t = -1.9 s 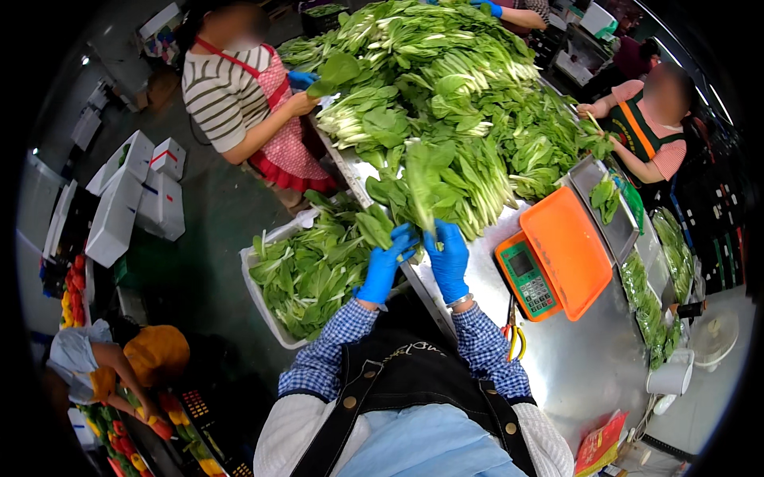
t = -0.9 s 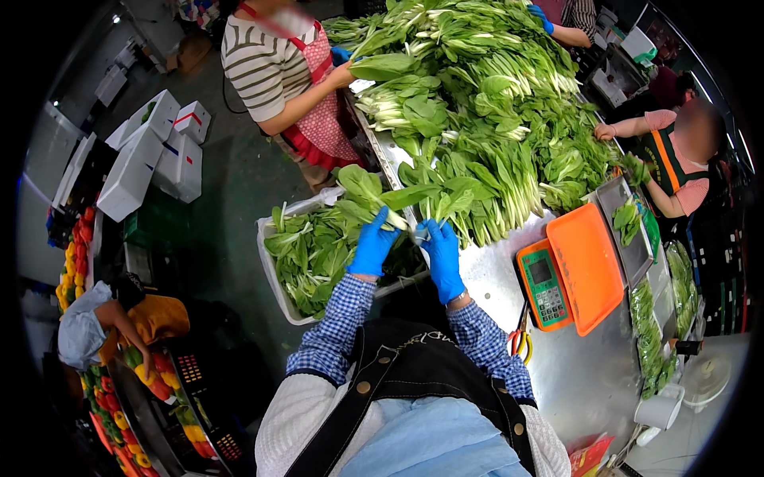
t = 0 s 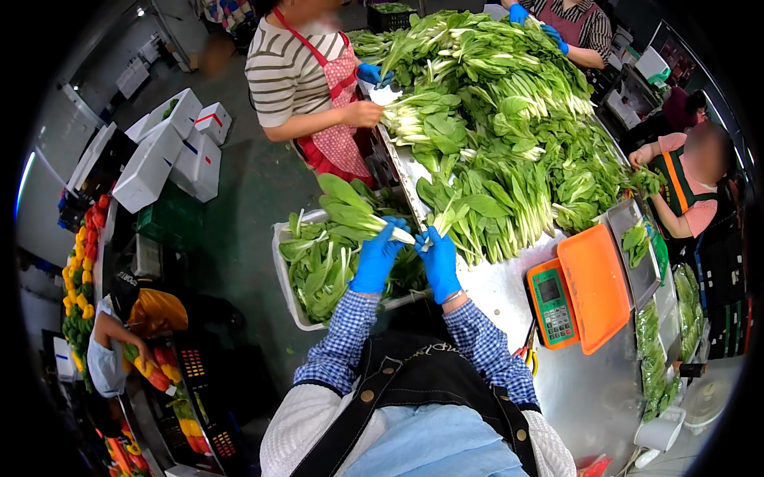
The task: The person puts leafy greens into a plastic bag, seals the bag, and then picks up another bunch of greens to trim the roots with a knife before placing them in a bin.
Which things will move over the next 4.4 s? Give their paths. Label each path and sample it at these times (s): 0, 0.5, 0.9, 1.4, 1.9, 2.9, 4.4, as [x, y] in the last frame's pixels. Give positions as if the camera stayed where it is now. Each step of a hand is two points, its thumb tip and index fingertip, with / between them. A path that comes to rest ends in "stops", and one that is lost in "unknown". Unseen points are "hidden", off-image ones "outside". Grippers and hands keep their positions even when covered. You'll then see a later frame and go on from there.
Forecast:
bunch of bok choy: [356, 211] [374, 202] [380, 211] [376, 215] [281, 229] [374, 220] [375, 212]
left hand: [389, 227]/[393, 218] [401, 232]/[407, 222] [413, 239]/[422, 227] [401, 236]/[408, 233] [317, 218]/[323, 208] [395, 241]/[397, 233] [400, 244]/[400, 238]
right hand: [428, 230]/[422, 229] [413, 242]/[406, 241] [416, 249]/[412, 251] [482, 258]/[486, 255] [446, 262]/[460, 254] [416, 252]/[424, 252] [411, 250]/[412, 243]

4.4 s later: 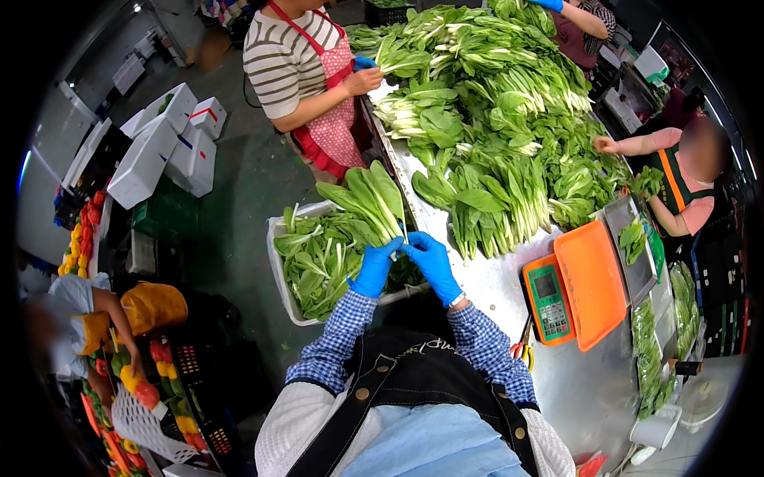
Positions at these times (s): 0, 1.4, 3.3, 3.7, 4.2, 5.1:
bunch of bok choy: [370, 206] [379, 212] [364, 219] [360, 219] [340, 222] [323, 215]
left hand: [396, 239]/[395, 233] [397, 244]/[402, 232] [394, 239]/[393, 245] [390, 238]/[391, 244] [373, 235]/[376, 234] [348, 232]/[354, 219]
right hand: [406, 246]/[407, 238] [461, 254]/[479, 245] [404, 244]/[406, 237] [412, 243]/[409, 242] [407, 244]/[404, 244] [416, 241]/[414, 245]

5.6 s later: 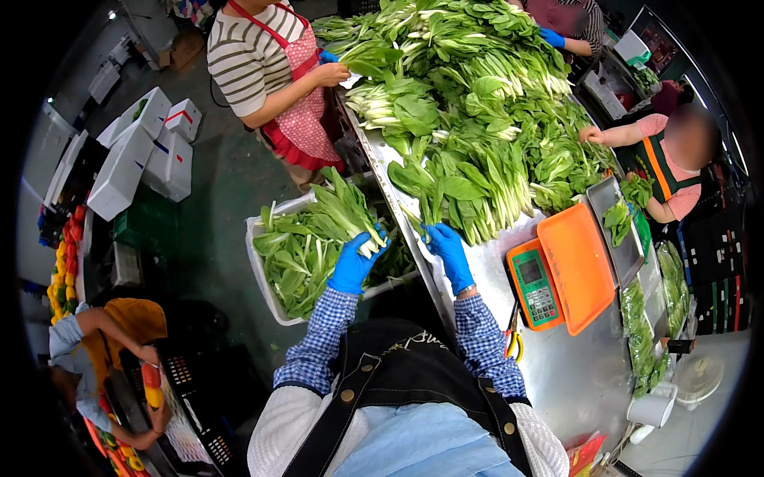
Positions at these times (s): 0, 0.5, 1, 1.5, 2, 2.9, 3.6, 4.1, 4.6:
bunch of bok choy: [344, 211] [345, 210] [346, 213] [331, 213] [343, 214] [323, 208] [343, 211] [332, 216] [344, 210]
left hand: [364, 235]/[371, 225] [379, 238]/[379, 234] [373, 233]/[373, 229] [354, 230]/[370, 221] [357, 235]/[367, 226] [346, 223]/[358, 207] [381, 245]/[380, 228] [352, 234]/[360, 227] [374, 232]/[376, 236]
right hand: [430, 230]/[426, 231] [393, 233]/[396, 225] [390, 232]/[386, 233] [373, 247]/[370, 229] [377, 245]/[380, 249] [423, 202]/[425, 200] [437, 203]/[448, 200] [429, 221]/[422, 220] [386, 234]/[389, 231]

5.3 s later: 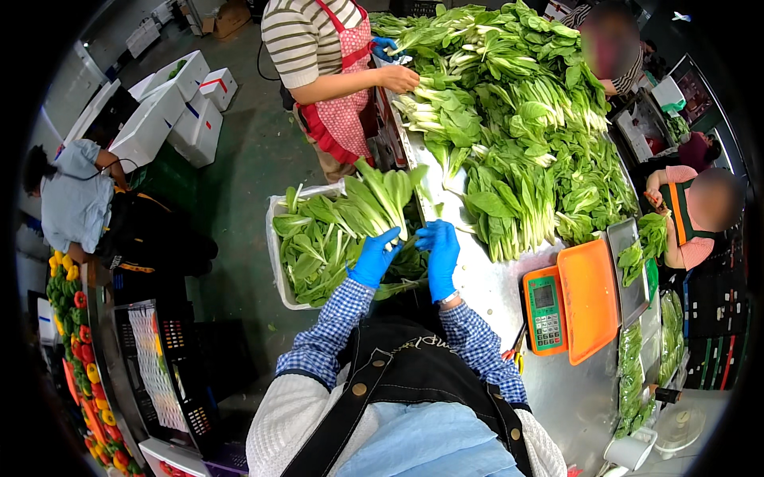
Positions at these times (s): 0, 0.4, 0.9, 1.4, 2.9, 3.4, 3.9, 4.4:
bunch of bok choy: [380, 202] [373, 202] [356, 198] [359, 202] [344, 201] [355, 197] [411, 199] [614, 284]
left hand: [394, 236]/[395, 228] [390, 234]/[390, 223] [386, 229]/[385, 220] [390, 230]/[390, 219] [365, 212]/[372, 202] [378, 229]/[388, 217] [421, 244]/[420, 230] [571, 325]/[585, 296]
right hand: [441, 226]/[429, 225] [402, 233]/[404, 226] [398, 237]/[405, 230] [412, 235]/[406, 234] [426, 223]/[420, 225] [453, 225]/[450, 223] [426, 245]/[455, 212] [600, 296]/[609, 296]

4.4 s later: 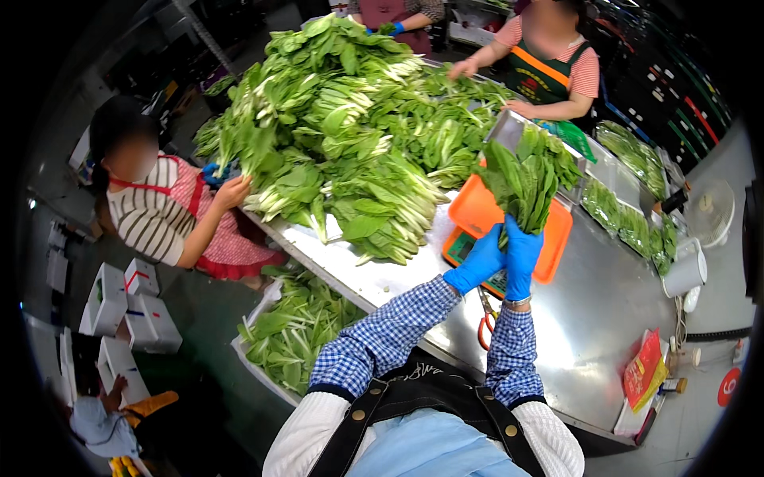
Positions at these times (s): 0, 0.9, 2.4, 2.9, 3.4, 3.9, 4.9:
bunch of bok choy: [521, 188] [522, 220] stops
small bunch of bok choy: hidden [400, 186] [337, 260] [336, 255] [305, 271] [317, 257] [291, 276]
left hand: [512, 256]/[504, 221] [377, 300]/[378, 293] [304, 314]/[303, 309] [326, 304]/[329, 297] [338, 298]/[333, 286] [335, 301]/[320, 288] [329, 304]/[319, 294]
right hand: [510, 215]/[522, 205] [415, 218]/[422, 205] [368, 283]/[373, 269] [363, 270]/[365, 264] [344, 301]/[341, 283] [343, 296]/[339, 289] [338, 295]/[336, 288]

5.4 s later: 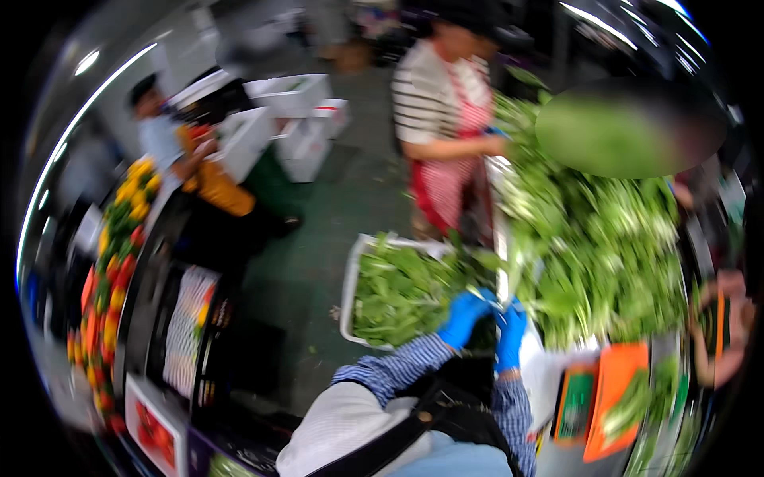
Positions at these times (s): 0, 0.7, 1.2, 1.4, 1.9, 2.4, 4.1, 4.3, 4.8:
small bunch of bok choy: [475, 268] [473, 252] [431, 251] [425, 252] [447, 269] [442, 266] [465, 260] [479, 263] [465, 265]
left hand: [485, 302]/[489, 296] [490, 295]/[493, 291] [468, 272]/[472, 263] [468, 283]/[476, 272] [480, 296]/[489, 293] [486, 294]/[491, 280] [479, 305]/[482, 295] stops
right hand: [509, 306]/[506, 297] [486, 305]/[490, 296] [500, 306]/[494, 308] [478, 312]/[482, 314] [487, 306]/[481, 305] [473, 317]/[475, 316] [493, 311]/[492, 309] [494, 311]/[490, 312] [487, 313]/[485, 315]

